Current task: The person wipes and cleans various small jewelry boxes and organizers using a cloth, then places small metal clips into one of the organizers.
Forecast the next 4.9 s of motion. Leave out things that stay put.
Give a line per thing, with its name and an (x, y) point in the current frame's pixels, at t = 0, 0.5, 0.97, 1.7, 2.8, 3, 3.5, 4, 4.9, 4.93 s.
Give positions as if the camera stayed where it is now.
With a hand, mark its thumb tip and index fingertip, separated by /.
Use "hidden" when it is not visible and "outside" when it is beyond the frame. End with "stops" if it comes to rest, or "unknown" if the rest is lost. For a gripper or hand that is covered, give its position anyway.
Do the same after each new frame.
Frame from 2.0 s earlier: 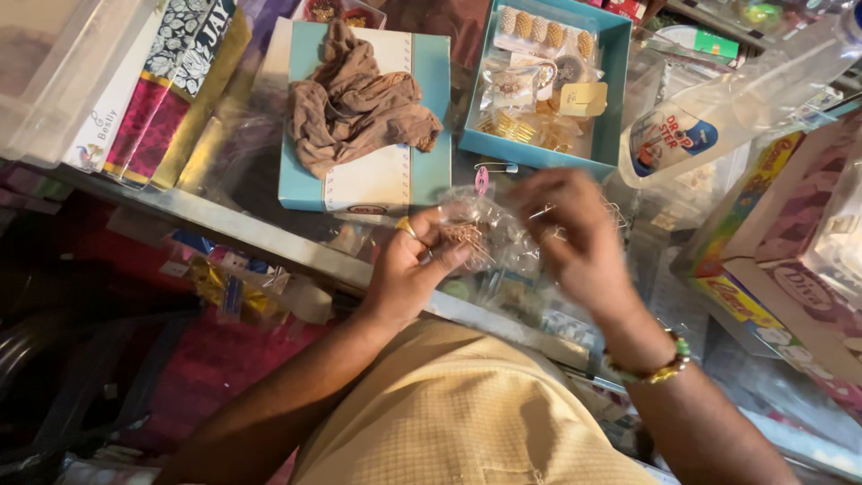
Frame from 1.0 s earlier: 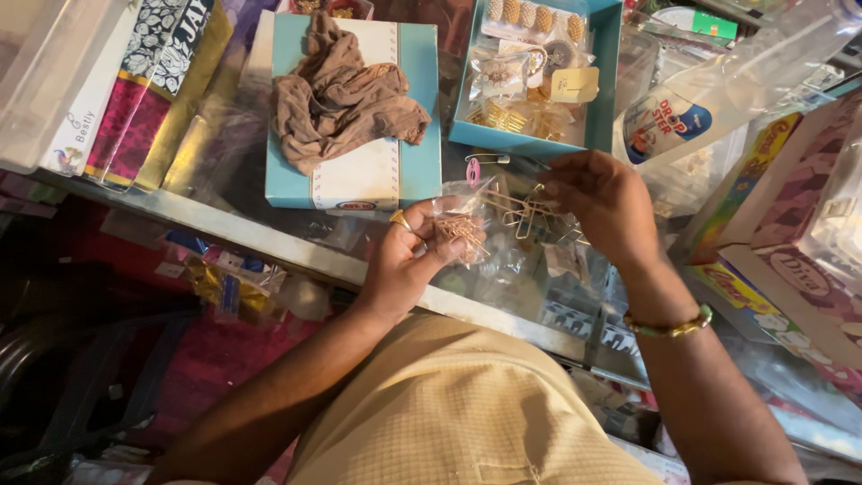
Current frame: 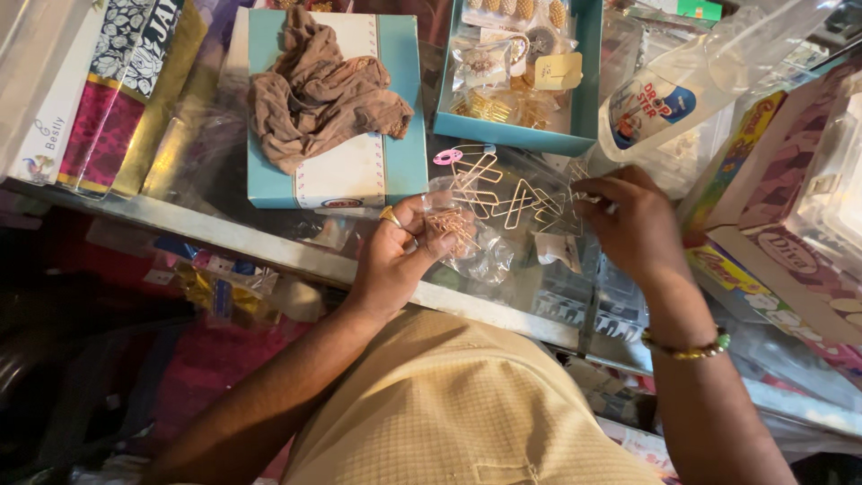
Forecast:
clear bag of small rose-gold clips: (448, 224) (457, 229) (463, 234) (463, 231) (462, 230) (452, 218) (443, 223) (465, 217) (471, 243) (472, 243)
left hand: (450, 236)/(449, 200) (458, 241)/(459, 206) (462, 256)/(465, 212) (462, 243)/(464, 203) (470, 250)/(472, 203) (455, 236)/(454, 188) (446, 226)/(430, 166) (466, 243)/(450, 176) (469, 257)/(469, 205) (468, 258)/(469, 208)
right hand: (581, 203)/(578, 185) (580, 182)/(589, 174) (482, 221)/(482, 209) (573, 214)/(581, 188) (479, 222)/(483, 207) (549, 180)/(549, 159) (565, 197)/(575, 167) (543, 183)/(561, 171) (491, 216)/(491, 207) (491, 218)/(490, 208)

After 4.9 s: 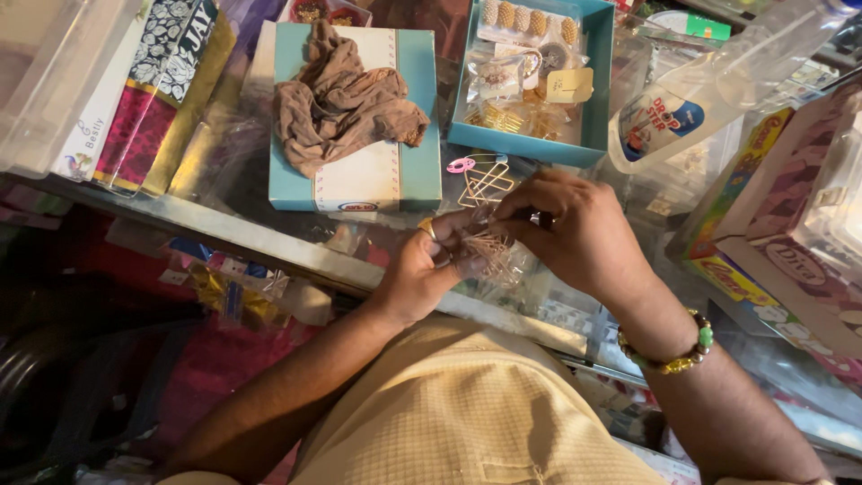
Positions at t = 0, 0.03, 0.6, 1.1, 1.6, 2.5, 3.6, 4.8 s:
clear bag of small rose-gold clips: (485, 247) (486, 246) (482, 262) (465, 230) (471, 223) (483, 243) (480, 237) (466, 234)
left hand: (482, 261)/(482, 211) (481, 262)/(482, 213) (480, 273)/(490, 225) (456, 239)/(461, 190) (465, 237)/(463, 197) (477, 256)/(486, 221) (462, 238)/(480, 208) (453, 226)/(454, 177)
right hand: (506, 220)/(505, 210) (505, 222)/(505, 212) (509, 242)/(503, 233) (585, 199)/(595, 182) (581, 201)/(592, 181) (485, 214)/(488, 201) (516, 206)/(511, 202) (588, 237)/(604, 210)

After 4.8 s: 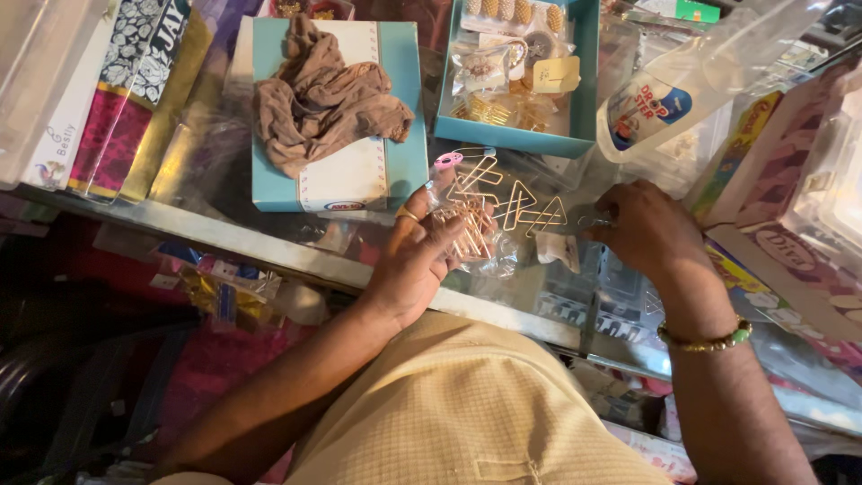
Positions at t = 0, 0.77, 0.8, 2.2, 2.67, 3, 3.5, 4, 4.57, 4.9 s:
clear bag of small rose-gold clips: (466, 229) (486, 249) (486, 250) (572, 108) (565, 117) (585, 118) (562, 124) stops
small brooch packet with white card: (556, 249) (556, 249) (556, 249) (556, 249) (556, 249) (556, 249) (547, 238) (574, 70) (550, 102) (550, 102)
left hand: (453, 222)/(453, 172) (482, 249)/(489, 204) (481, 247)/(489, 204) (552, 92)/(575, 63) (551, 92)/(553, 94) (576, 76)/(570, 78) (552, 243)/(565, 201) (592, 77)/(576, 63) (575, 167)/(584, 153) (496, 219)/(496, 206)
right hand: (588, 232)/(604, 205) (494, 219)/(492, 202) (491, 220)/(488, 203) (592, 111)/(594, 92) (574, 119)/(582, 107) (608, 119)/(599, 95) (558, 257)/(563, 237) (545, 279)/(559, 263) (533, 277)/(552, 230) (552, 218)/(571, 174)

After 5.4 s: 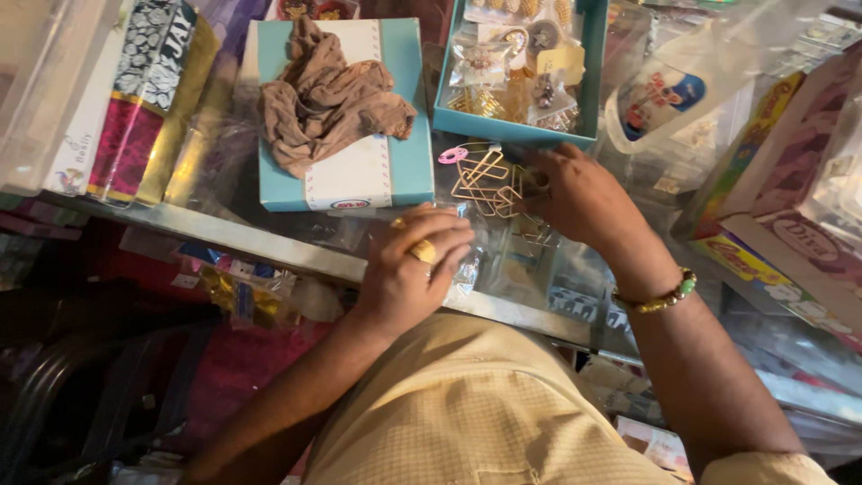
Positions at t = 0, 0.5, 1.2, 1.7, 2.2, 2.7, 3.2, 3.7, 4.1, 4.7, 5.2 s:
clear plastic bag for large clips: (465, 259) (465, 259) (473, 251) (480, 255) (493, 251) (490, 239) (487, 235) (487, 244) (475, 234) (449, 239) (443, 247)
bunch of large triangular wire clips: (525, 209) (535, 216) (546, 270) (534, 253) (533, 230) (527, 193) (502, 191) (481, 215) (466, 233) (446, 257) (440, 257)
bunch of large crossed wire clips: (482, 181) (482, 181) (482, 181) (482, 181) (482, 181) (482, 181) (482, 181) (482, 181) (482, 181) (479, 180) (505, 174)
left hand: (465, 251)/(468, 237) (458, 275)/(451, 223) (454, 233)/(463, 212) (469, 261)/(491, 223) (475, 270)/(469, 247) (448, 245)/(466, 235) (449, 238)/(475, 218) (466, 241)/(461, 231) (468, 231)/(477, 212) (441, 237)/(434, 225) (443, 239)/(436, 226)
right hand: (526, 204)/(526, 155) (545, 222)/(556, 203) (546, 222)/(502, 242) (504, 249)/(512, 249) (504, 215)/(512, 225) (520, 211)/(524, 168) (517, 208)/(516, 180) (510, 208)/(505, 205) (533, 194)/(522, 183) (487, 218)/(485, 190) (515, 202)/(512, 137)

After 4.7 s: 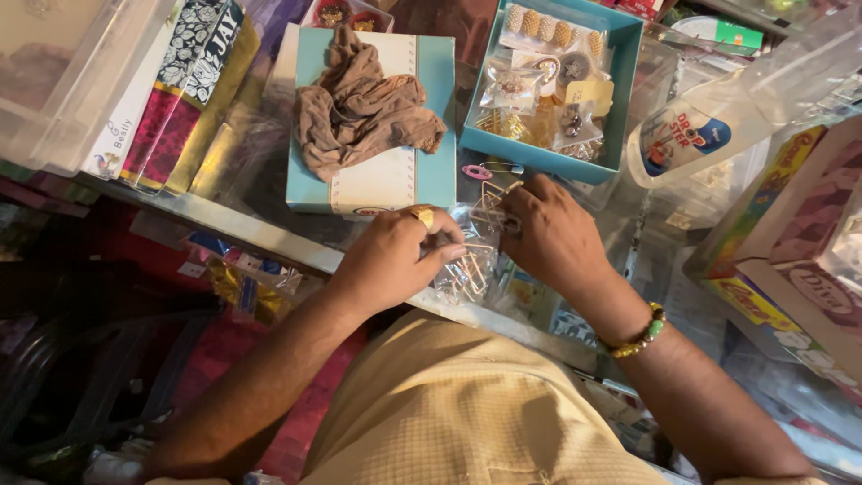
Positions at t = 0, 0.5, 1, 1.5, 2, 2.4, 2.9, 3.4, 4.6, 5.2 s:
clear plastic bag for large clips: (471, 256) (466, 264) (483, 258) (478, 259) (484, 246) (483, 248) (483, 254) (479, 259) (484, 256) (489, 267)
bunch of large triangular wire clips: (467, 273) (462, 273) (479, 274) (475, 272) (477, 262) (476, 265) (476, 268) (477, 271) (483, 265) (488, 277)
bunch of large crossed wire clips: (501, 199) (529, 197) (517, 207) (520, 212) (528, 197) (530, 209) (510, 216) (494, 223) (488, 253) hidden
small X-shaped wire clip: (556, 268) (556, 268) (556, 268) (556, 268) (556, 268) (556, 268) (556, 268) hidden (555, 261) (500, 234)
left hand: (461, 252)/(455, 240) (465, 255)/(459, 241) (477, 258)/(476, 246) (476, 252)/(476, 239) (471, 246)/(469, 237) (471, 249)/(470, 238) (459, 250)/(471, 236) (479, 243)/(478, 232) (478, 242)/(479, 231) (485, 253)/(485, 239)
right hand: (505, 237)/(506, 209) (537, 225)/(539, 161) (495, 233)/(524, 211) (509, 242)/(506, 220) (531, 209)/(533, 190) (527, 229)/(550, 185) (544, 202)/(568, 180) (509, 236)/(500, 215) (552, 273)/(557, 263) (504, 237)/(518, 224)

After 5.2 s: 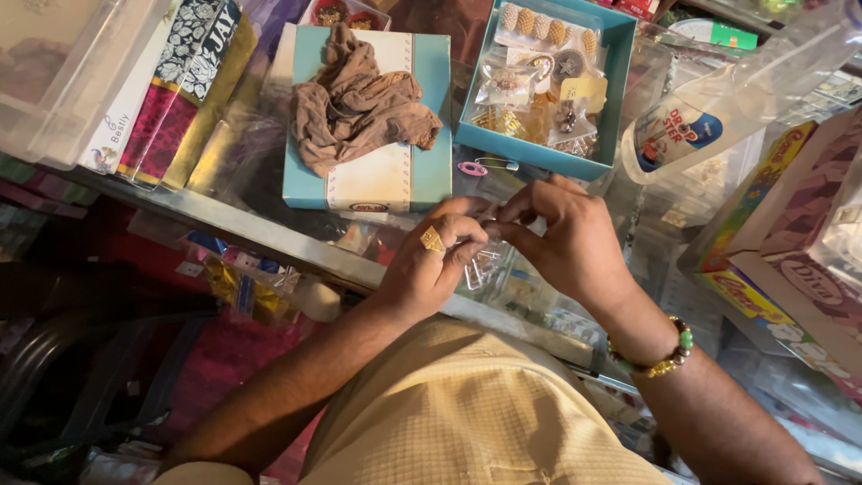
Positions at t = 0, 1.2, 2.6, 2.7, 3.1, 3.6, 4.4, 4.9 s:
brown cloth: (358, 105) (358, 105) (358, 105) (358, 105) (376, 112) (452, 74) (376, 66) (376, 66)
teal box lid with white stripe: (369, 120) (369, 120) (369, 120) (369, 120) (375, 127) (549, 57) (557, 78) (545, 46)
teal jewelry box base: (547, 88) (547, 88) (547, 88) (547, 88) (547, 88) (547, 88) (547, 88) (534, 54)
clear plastic bag for large clips: (481, 259) (532, 203) (539, 119) (539, 119) (539, 119) hidden hidden hidden
pink safety pin: (475, 168) hidden hidden (516, 112) (509, 107) hidden hidden hidden
bunch of large triangular wire clips: (480, 268) (532, 209) (537, 121) (537, 121) (537, 121) hidden hidden hidden
left hand: (477, 244)/(476, 231) (520, 174)/(512, 157) (510, 150)/(506, 136) (523, 124)/(514, 102) (381, 147)/(352, 102) (441, 91)/(442, 91) (517, 73)/(489, 58) (478, 46)/(507, 73)
right hand: (495, 229)/(508, 216) (572, 199)/(555, 184) (553, 157)/(555, 154) (564, 121)/(564, 113) (421, 202)/(446, 162) (620, 123)/(636, 91) (602, 106)/(632, 102) (608, 109)/(579, 110)

